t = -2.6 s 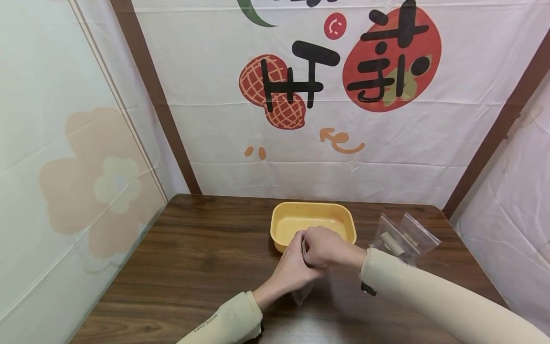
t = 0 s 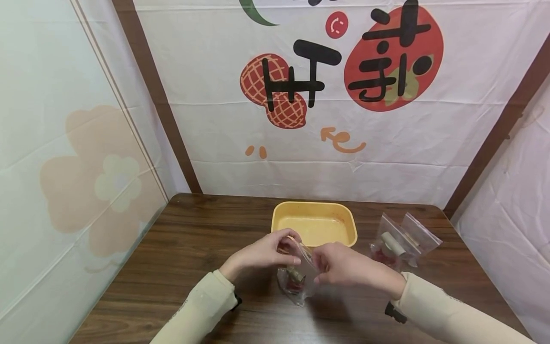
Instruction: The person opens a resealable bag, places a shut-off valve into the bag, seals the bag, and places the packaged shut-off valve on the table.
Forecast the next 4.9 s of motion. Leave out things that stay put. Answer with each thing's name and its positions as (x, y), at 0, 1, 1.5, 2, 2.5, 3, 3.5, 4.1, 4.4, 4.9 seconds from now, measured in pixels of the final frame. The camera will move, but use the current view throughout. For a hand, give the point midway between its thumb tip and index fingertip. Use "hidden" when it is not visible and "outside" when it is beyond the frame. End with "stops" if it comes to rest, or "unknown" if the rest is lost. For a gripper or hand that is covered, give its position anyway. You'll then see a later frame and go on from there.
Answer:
clear resealable plastic bag: (297, 272) (304, 270) stops
brass shut-off valve with red handle: (294, 280) (302, 280) (305, 280) stops
left hand: (289, 254) (290, 275) (291, 261) (286, 251) (280, 248) stops
right hand: (306, 277) (312, 259) (317, 259) (314, 257) (318, 255) (320, 254) (310, 246) (287, 247) stops

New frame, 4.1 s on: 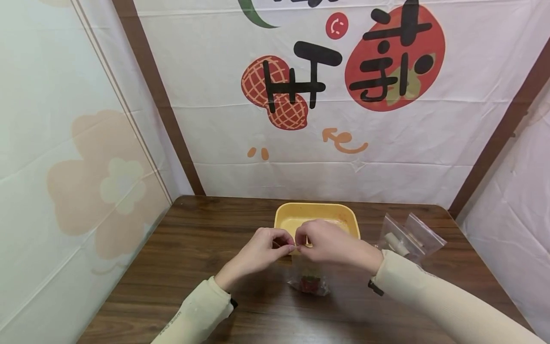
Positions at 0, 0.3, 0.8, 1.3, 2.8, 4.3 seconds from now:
right hand: (289, 248) (288, 248) (289, 249) (291, 249) (297, 248) (304, 250)

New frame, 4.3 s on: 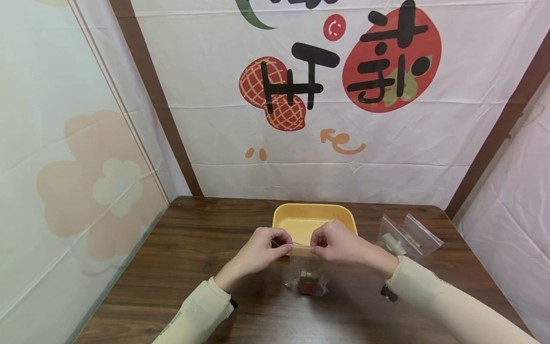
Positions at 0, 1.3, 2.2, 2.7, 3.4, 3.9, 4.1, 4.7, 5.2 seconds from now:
right hand: (301, 251) (309, 250) (316, 252) (319, 252) (323, 252) (312, 252) (301, 251) (304, 250) (310, 251)

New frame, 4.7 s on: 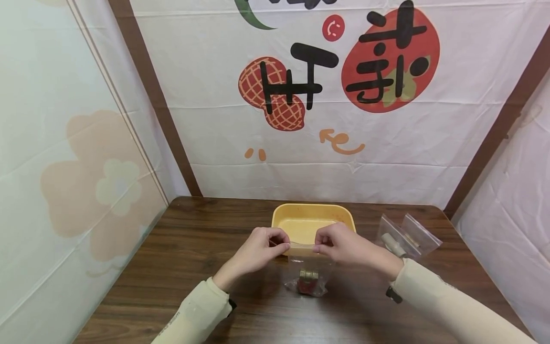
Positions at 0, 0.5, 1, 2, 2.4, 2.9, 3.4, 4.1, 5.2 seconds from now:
clear resealable plastic bag: (308, 269) (308, 270) (308, 269) (308, 270) (309, 270) (316, 265) (325, 265) (340, 267) (369, 256)
brass shut-off valve with red handle: (308, 282) (307, 281) (307, 282) (307, 283) (309, 282) (317, 275) (324, 275) (338, 277) (365, 265)
right hand: (303, 250) (309, 250) (313, 253) (302, 252) (304, 253) (310, 252) (317, 251) (333, 253) (363, 241)

